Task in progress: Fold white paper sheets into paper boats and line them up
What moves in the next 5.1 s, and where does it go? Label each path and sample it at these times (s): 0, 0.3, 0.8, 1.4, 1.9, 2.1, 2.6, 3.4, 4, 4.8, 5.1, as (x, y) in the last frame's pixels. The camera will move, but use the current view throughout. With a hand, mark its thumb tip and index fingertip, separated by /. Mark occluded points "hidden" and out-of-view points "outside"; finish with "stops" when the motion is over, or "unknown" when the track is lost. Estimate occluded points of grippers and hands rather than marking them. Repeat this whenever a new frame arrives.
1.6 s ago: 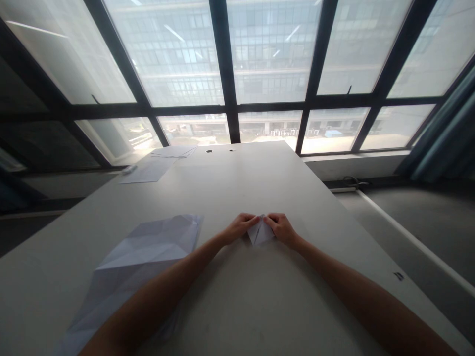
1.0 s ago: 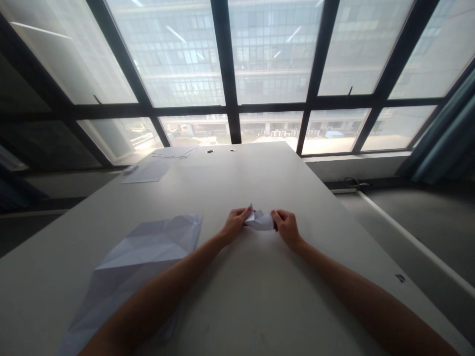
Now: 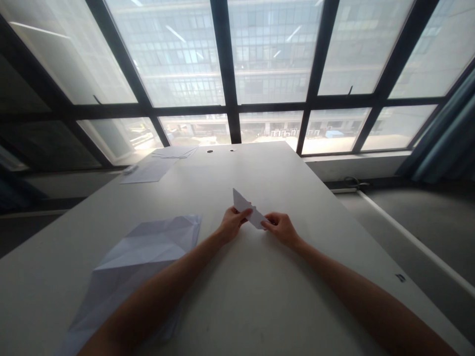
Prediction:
white paper boat: (251, 212) (260, 223) (261, 233) (256, 212) (252, 211) (252, 213) (253, 212) (253, 210) (260, 206) (260, 223) (262, 223)
left hand: (251, 210)/(250, 205) (261, 223)/(261, 219) (246, 204)/(250, 206) (255, 212)/(257, 215) (257, 217)/(259, 219) (247, 205)/(249, 207) (254, 214)/(256, 215) (247, 204)/(251, 208) (248, 204)/(247, 197) (262, 223)/(263, 221) (261, 222)/(259, 226)
right hand: (262, 222)/(262, 223) (261, 225)/(271, 233) (262, 230)/(270, 236) (260, 230)/(260, 235) (257, 228)/(261, 235) (257, 229)/(260, 235) (258, 230)/(261, 235) (260, 223)/(263, 231) (265, 218)/(266, 229) stops

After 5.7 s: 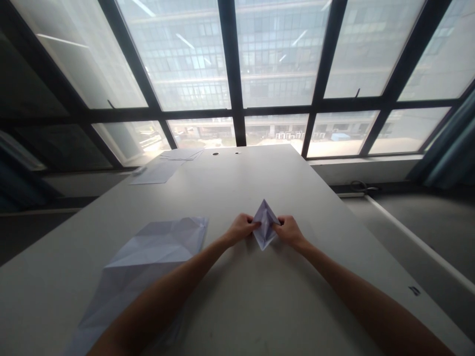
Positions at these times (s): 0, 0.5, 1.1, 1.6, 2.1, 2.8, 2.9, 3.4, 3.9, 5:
white paper boat: (264, 223) (267, 223) (262, 224) (257, 209) (245, 184) stops
left hand: (262, 224)/(258, 231) (258, 218)/(250, 228) (245, 208)/(245, 221) (236, 205)/(240, 216) (232, 204)/(237, 215) (233, 202)/(237, 210) (237, 201)/(239, 209) (223, 210)/(224, 222) (221, 215)/(224, 227) (221, 214)/(225, 227)
right hand: (273, 224)/(273, 230) (273, 223)/(278, 232) (264, 220)/(269, 226) (257, 206)/(262, 205) (243, 184)/(247, 178) (258, 175)/(261, 178) (260, 181)/(263, 184) (252, 197)/(251, 198) (251, 190)/(252, 186) (245, 189)/(242, 189)

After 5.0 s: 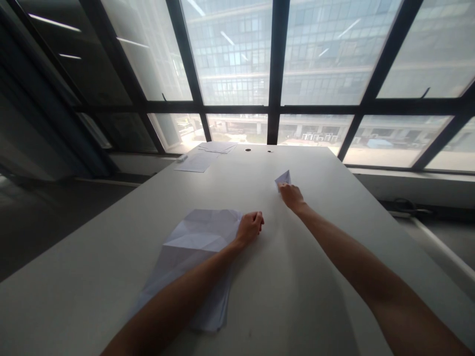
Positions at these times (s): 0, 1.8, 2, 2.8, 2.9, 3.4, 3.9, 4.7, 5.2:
creased white paper sheet: (196, 250) (196, 250) (196, 250) (203, 254) (204, 252) (277, 257) (305, 258) (309, 265) (308, 263)
left hand: (261, 212)/(263, 225) (261, 212)/(263, 225) (261, 212)/(262, 224) (227, 187)/(232, 196) (224, 183)/(230, 192) (257, 204)/(262, 204) (269, 223)/(270, 214) unknown
right hand: (284, 189)/(279, 188) (287, 183)/(288, 184) (291, 185)/(290, 187) (234, 238)/(229, 238) (233, 236)/(228, 235) (298, 222)/(296, 226) (330, 235)/(329, 229) (313, 250)/(311, 233) (303, 242)/(302, 224)

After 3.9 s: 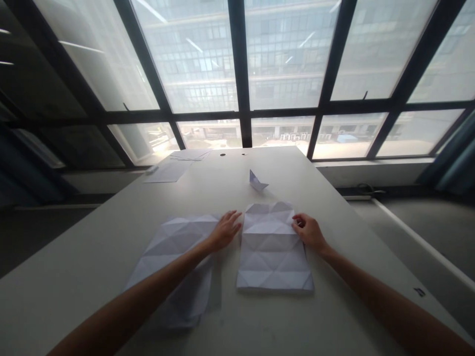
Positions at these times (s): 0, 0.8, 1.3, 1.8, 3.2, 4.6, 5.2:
right hand: (293, 224)/(293, 219) (280, 240)/(278, 225) (271, 234)/(271, 218) (290, 218)/(292, 207) (284, 223)/(287, 210) (285, 221)/(285, 209) (277, 229)/(275, 216)

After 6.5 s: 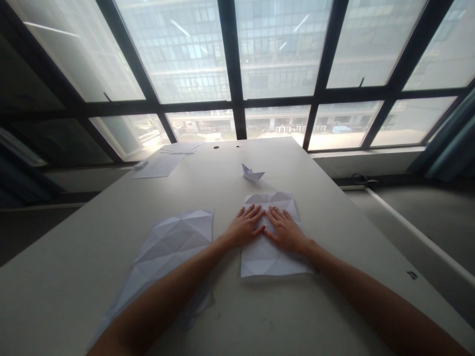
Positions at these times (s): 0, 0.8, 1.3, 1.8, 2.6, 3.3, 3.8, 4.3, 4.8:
creased white paper sheet: (273, 235) (274, 233) (270, 226) (266, 213) (268, 223) (266, 226) (265, 226) (266, 225) (267, 222)
left hand: (264, 228)/(266, 211) (268, 233)/(266, 211) (258, 215)/(261, 216) (244, 201)/(243, 211) (265, 226)/(266, 213) (266, 230)/(269, 211) (267, 228)/(265, 210) (262, 223)/(256, 207) (253, 218)/(252, 200)
right hand: (265, 231)/(266, 211) (270, 234)/(268, 211) (279, 216)/(277, 215) (282, 207)/(281, 200) (281, 215)/(283, 199) (265, 225)/(265, 210) (268, 224)/(268, 209) (272, 222)/(273, 208) (282, 217)/(283, 205)

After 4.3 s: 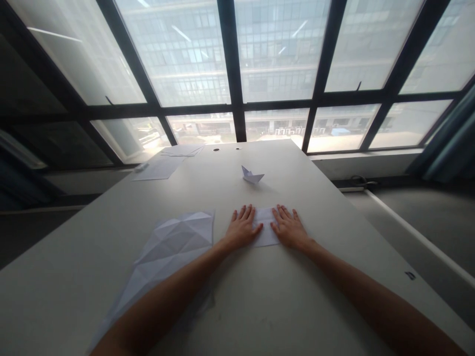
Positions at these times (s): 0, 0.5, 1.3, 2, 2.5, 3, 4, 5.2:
left hand: (262, 225)/(256, 208) (253, 219)/(252, 201) (262, 224)/(264, 212) (247, 208)/(248, 197) (262, 224)/(263, 211) (268, 236)/(269, 215) (263, 227)/(264, 212) (261, 226)/(262, 212)
right hand: (272, 223)/(273, 209) (281, 219)/(283, 206) (293, 201)/(294, 196) (271, 216)/(263, 210) (266, 230)/(260, 215) (270, 221)/(267, 208) unknown

